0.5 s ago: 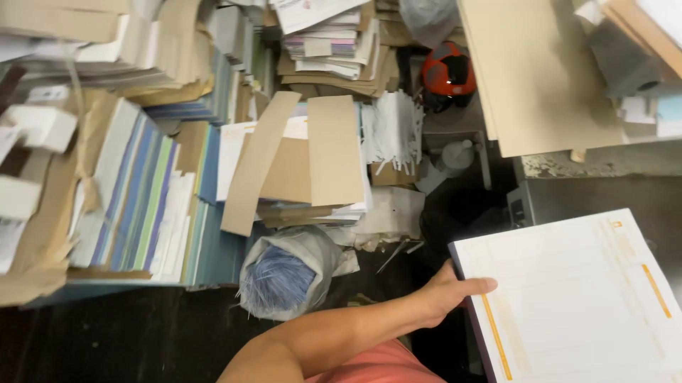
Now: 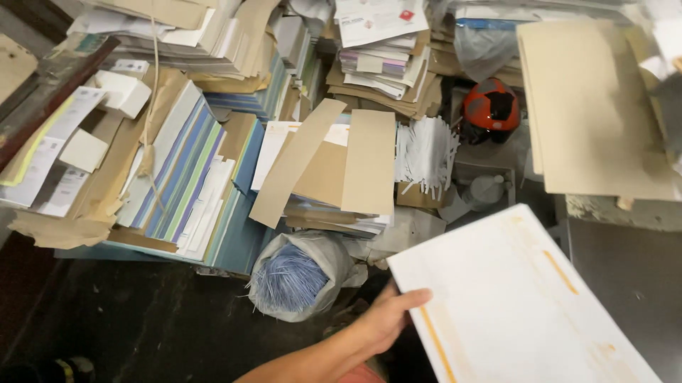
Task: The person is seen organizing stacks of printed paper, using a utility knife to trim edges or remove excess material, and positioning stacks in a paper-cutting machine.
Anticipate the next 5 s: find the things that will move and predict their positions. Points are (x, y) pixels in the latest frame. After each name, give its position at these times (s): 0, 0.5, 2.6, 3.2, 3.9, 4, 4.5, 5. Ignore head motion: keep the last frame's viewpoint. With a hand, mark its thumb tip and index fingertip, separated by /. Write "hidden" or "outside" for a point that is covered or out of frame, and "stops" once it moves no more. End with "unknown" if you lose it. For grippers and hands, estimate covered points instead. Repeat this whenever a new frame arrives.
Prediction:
stack of white forms with orange bars: (517, 314) (348, 73) hidden hidden hidden hidden hidden hidden
left hand: (424, 292)/(424, 271) (273, 93)/(275, 101) (248, 311)/(251, 322) outside outside outside outside outside

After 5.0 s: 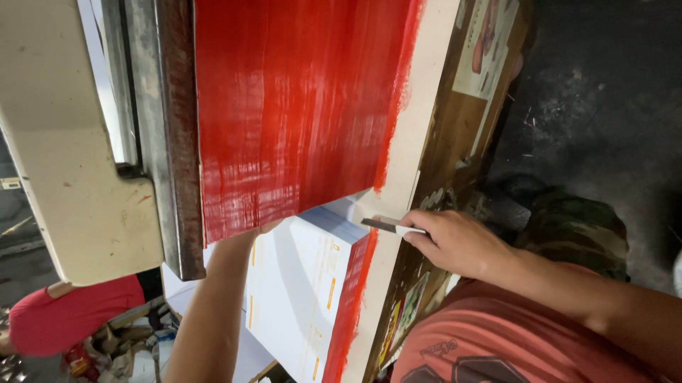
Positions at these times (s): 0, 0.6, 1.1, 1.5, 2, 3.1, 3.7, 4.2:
small knife with white handle: (394, 228) (403, 228) (399, 225) (373, 202) (360, 198) (364, 210) (362, 216) (344, 251)
left hand: (288, 184)/(281, 170) (296, 194)/(285, 162) (297, 185)/(282, 160) (306, 174)/(294, 140) (299, 187)/(293, 151) (221, 345)/(216, 348) (262, 342)/(274, 331) (254, 336)/(272, 321)
right hand: (404, 238)/(404, 230) (416, 238)/(415, 229) (412, 235)/(416, 230) (397, 210)/(383, 196) (377, 197)/(372, 192) (383, 209)/(374, 214) (373, 222)/(356, 210) (351, 262)/(342, 246)

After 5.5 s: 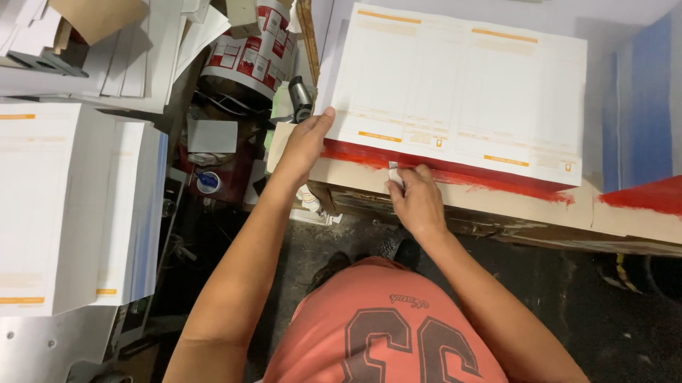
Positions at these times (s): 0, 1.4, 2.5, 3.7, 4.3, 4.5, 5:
stack of white forms with orange bars and red glued edge: (458, 90) (458, 90) (473, 104) (483, 115) (479, 108) (482, 106) (466, 129)
small knife with white handle: (394, 173) (340, 172) hidden hidden hidden hidden hidden
left hand: (329, 110)/(335, 120) (333, 111)/(343, 128) (333, 88)/(344, 112) (302, 147)/(371, 151) (311, 148)/(379, 160) (302, 141)/(358, 148) (317, 104)/(354, 130)
right hand: (389, 184)/(399, 172) (342, 186)/(345, 173) (608, 175)/(576, 193) outside/(605, 180) (673, 163)/(603, 177) (675, 157)/(598, 174) (649, 136)/(581, 160)

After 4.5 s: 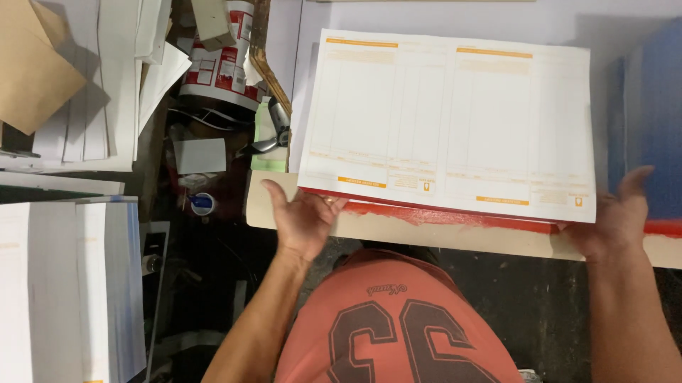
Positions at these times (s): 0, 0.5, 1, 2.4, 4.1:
stack of white forms with orange bars and red glued edge: (450, 122) (435, 146) (436, 156) outside outside
left hand: (260, 181)/(326, 173) (273, 138)/(321, 153) (329, 122)/(323, 133) outside outside
right hand: (655, 170)/(580, 180) (628, 147)/(561, 166) (577, 129)/(550, 142) outside/(60, 361) outside

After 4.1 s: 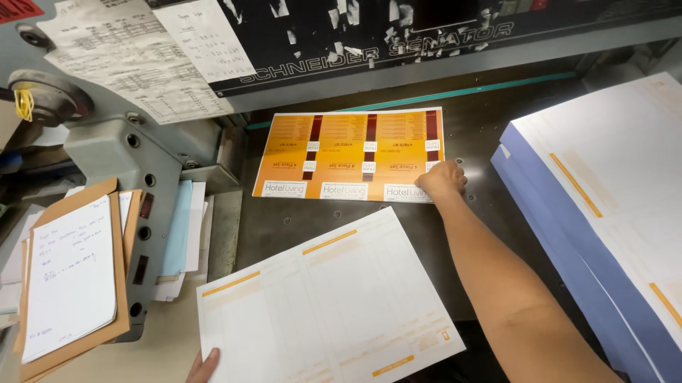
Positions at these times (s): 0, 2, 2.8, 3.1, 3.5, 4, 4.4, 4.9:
orange Hotel Living printed sheet: (350, 155) outside (624, 162) stops
stack of white forms with orange bars and red glued edge: (325, 309) hidden (377, 252) (423, 224) (410, 182) (367, 151) (347, 148) (379, 147)
right hand: (416, 183)/(446, 171) outside (475, 237)/(463, 232) (553, 244)/(550, 235) (488, 236)/(494, 220) (437, 188)/(446, 177) (421, 174)/(425, 166) (453, 147)/(456, 145)

